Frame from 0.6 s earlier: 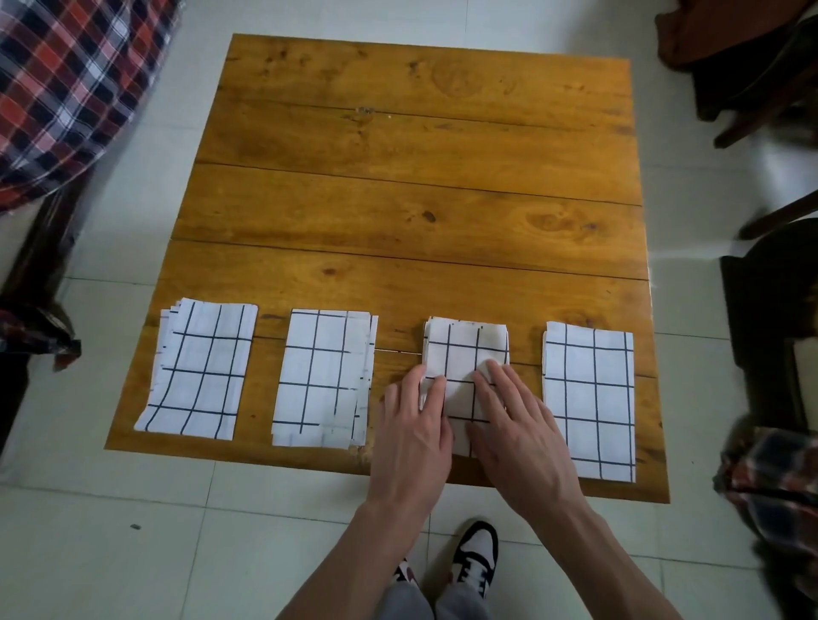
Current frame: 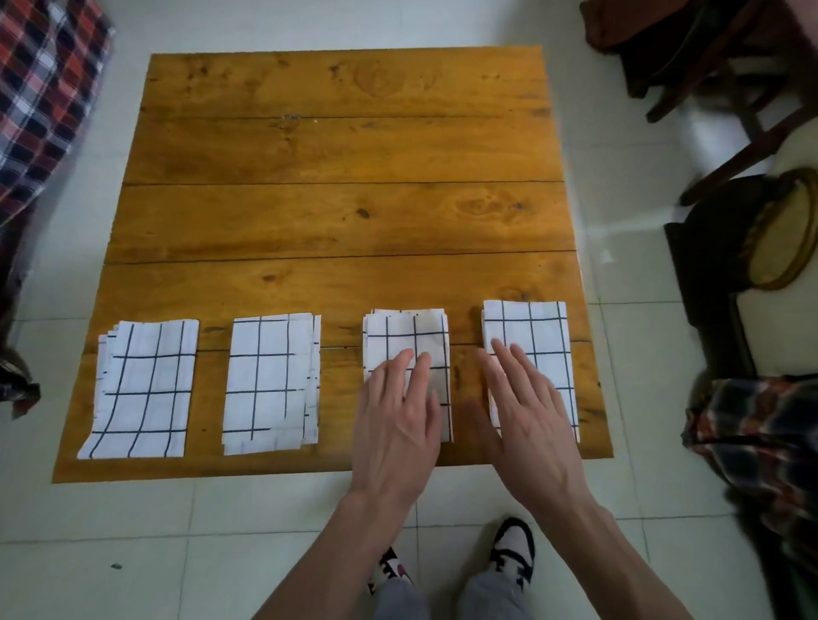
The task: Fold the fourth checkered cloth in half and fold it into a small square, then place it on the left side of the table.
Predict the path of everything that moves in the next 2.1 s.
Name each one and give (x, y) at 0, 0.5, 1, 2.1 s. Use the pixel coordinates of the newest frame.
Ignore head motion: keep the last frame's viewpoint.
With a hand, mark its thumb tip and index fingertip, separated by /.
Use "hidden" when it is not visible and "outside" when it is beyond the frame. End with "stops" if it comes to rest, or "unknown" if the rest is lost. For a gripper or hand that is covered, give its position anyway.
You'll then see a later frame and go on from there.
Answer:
left hand: (429, 389)/(421, 357) (530, 379)/(509, 345) (530, 403)/(513, 371) (537, 404)/(529, 367)
right hand: (471, 395)/(484, 351) (581, 392)/(589, 339) (551, 402)/(553, 355) (560, 407)/(558, 357)

